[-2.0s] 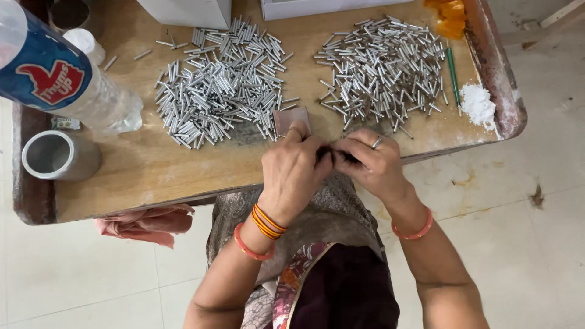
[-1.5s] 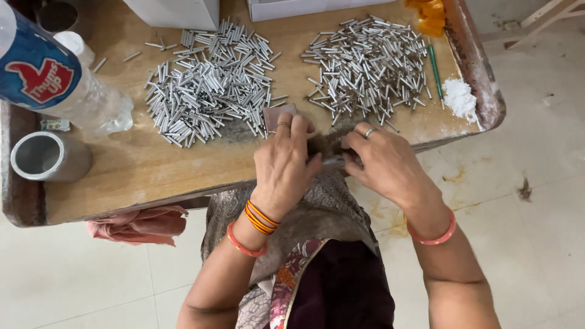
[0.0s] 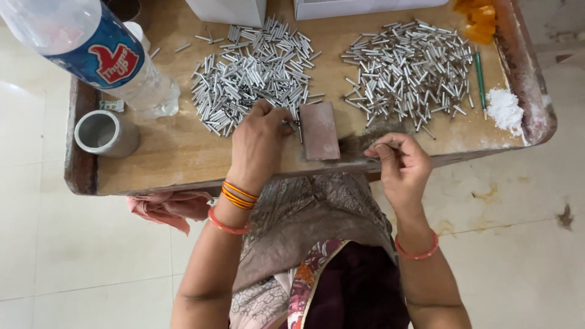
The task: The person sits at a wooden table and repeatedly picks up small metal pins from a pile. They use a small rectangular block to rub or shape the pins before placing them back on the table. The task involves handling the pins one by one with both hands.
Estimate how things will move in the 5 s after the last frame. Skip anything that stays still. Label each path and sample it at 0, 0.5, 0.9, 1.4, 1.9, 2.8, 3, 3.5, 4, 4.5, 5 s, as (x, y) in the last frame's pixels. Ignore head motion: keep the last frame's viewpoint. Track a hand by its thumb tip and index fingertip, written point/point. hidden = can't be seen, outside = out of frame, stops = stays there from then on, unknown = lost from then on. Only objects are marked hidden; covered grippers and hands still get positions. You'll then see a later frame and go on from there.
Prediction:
small silver metal tube: hidden hidden (345, 183) (342, 183) (335, 180) (333, 183) (330, 185) hidden hidden hidden hidden
left hand: (286, 131)/(287, 120) (285, 128)/(275, 127) (340, 186)/(330, 167) (338, 186)/(304, 159) (324, 179)/(295, 164) (322, 182)/(290, 164) (323, 183)/(291, 167) (315, 182)/(286, 163) (301, 175)/(278, 164) (319, 153)/(306, 141) (346, 135)/(351, 100)
right hand: (379, 143)/(380, 142) (371, 148)/(373, 145) (360, 184)/(359, 179) (352, 180)/(353, 178) (341, 185)/(343, 175) (343, 185)/(342, 178) (341, 189)/(339, 182) (323, 194)/(357, 158) (372, 127)/(398, 94) (344, 162)/(361, 122) (402, 119)/(379, 93)

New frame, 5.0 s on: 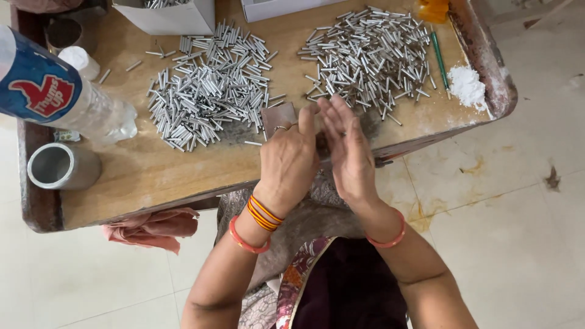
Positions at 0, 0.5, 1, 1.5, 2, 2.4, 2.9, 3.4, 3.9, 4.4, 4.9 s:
small silver metal tube: (253, 143) (253, 143) (253, 143) (253, 143) (253, 143) (253, 143) (282, 164) (313, 186) (312, 189) (307, 189) (303, 191)
left hand: (308, 143)/(307, 108) (308, 153)/(303, 133) (313, 151)/(307, 144) (312, 156)/(300, 128) (320, 186)/(298, 149) (302, 189)/(289, 161) (253, 145)/(250, 143) (305, 193)/(280, 168) (299, 188)/(266, 180) (297, 192)/(257, 174) (293, 192)/(257, 177)
right hand: (358, 123)/(334, 97) (321, 156)/(311, 139) (320, 151)/(322, 141) (341, 161)/(341, 143) (326, 188)/(327, 180) (315, 194)/(313, 186) (343, 149)/(343, 147) (326, 184)/(325, 179) (317, 196)/(315, 185) (312, 192)/(311, 184) (306, 197)/(306, 190)

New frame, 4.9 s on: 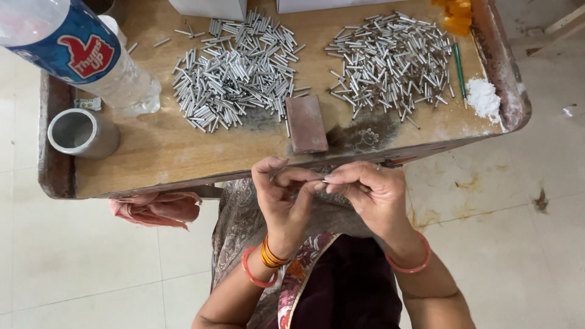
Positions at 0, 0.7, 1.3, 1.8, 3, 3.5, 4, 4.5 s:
left hand: (318, 180)/(285, 162) (315, 180)/(285, 169) (302, 174)/(282, 163) (290, 169)/(266, 158) (325, 146)/(327, 120) (340, 148)/(337, 139) (340, 153)/(335, 132) (326, 181)/(321, 160)
right hand: (331, 186)/(333, 179) (327, 188)/(328, 180) (330, 200)/(344, 164) (362, 126)/(381, 92) (345, 144)/(343, 134) (344, 151)/(348, 138) (370, 153)/(372, 145) (361, 166)/(364, 159)

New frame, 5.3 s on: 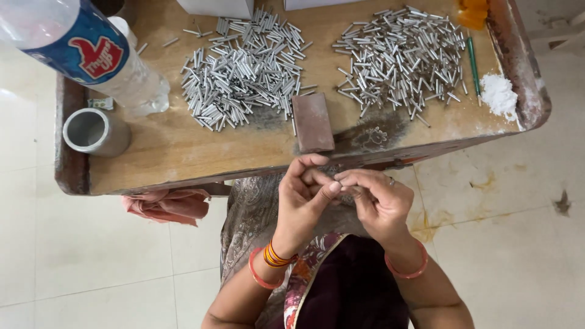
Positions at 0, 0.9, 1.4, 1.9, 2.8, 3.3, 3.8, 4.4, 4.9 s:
small silver metal tube: hidden hidden (348, 176) (345, 176) (340, 180) (338, 187) (333, 187) (356, 156) hidden
left hand: (336, 183)/(326, 161) (280, 136)/(278, 134) (342, 179)/(313, 149) (336, 174)/(305, 158) (331, 179)/(298, 161) (333, 185)/(300, 170) (325, 186)/(296, 173) (312, 185)/(286, 168) (213, 114)/(202, 112)
right hand: (347, 181)/(348, 176) (372, 146)/(374, 142) (361, 176)/(362, 170) (351, 184)/(354, 160) (342, 194)/(343, 170) (347, 191)/(345, 183) (336, 195)/(337, 180) (369, 156)/(366, 154) (349, 94)/(338, 68)

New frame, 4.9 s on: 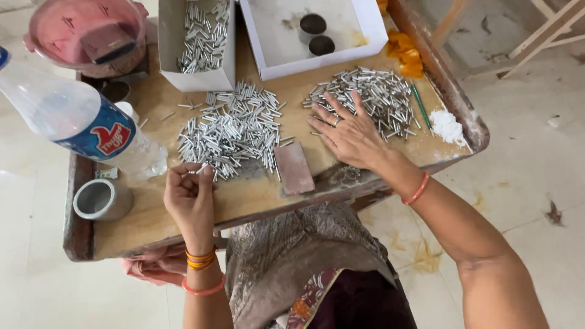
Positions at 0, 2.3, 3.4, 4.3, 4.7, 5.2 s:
short metal cylinder sleeve: (321, 48) hidden (383, 210) (395, 197) stops
dark brown bristle bundle: (321, 44) hidden (383, 209) (391, 199) (384, 200) (391, 201)
left hand: (208, 168)/(199, 167) (374, 186)/(387, 180) (410, 221)/(380, 184) (387, 219)/(387, 203) (375, 218)/(384, 215) (370, 196)/(365, 202)
right hand: (323, 137)/(310, 118) (372, 221)/(362, 173) (400, 187)/(364, 182) (397, 179)/(375, 181) (401, 179)/(377, 182) (401, 180)/(383, 180)

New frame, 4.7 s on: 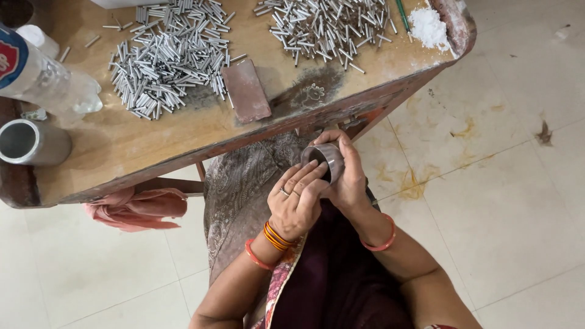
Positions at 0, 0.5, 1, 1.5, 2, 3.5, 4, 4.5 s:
dark brown bristle bundle: (317, 164) (326, 164) (369, 135) (274, 86) (247, 71) (248, 84) (254, 80) (258, 78)
left hand: (317, 182)/(325, 178) (313, 158)/(307, 165) (326, 182)/(313, 177) (198, 94)/(219, 57) (193, 54)/(207, 20) (271, 122)/(221, 39) (271, 96)/(259, 62) (268, 87)/(260, 70)
right hand: (348, 138)/(324, 142) (348, 139)/(330, 139) (388, 115)/(368, 117) (284, 67)/(273, 68) (270, 48)/(249, 46) (273, 89)/(228, 23) (270, 93)/(232, 32) (250, 51)/outside

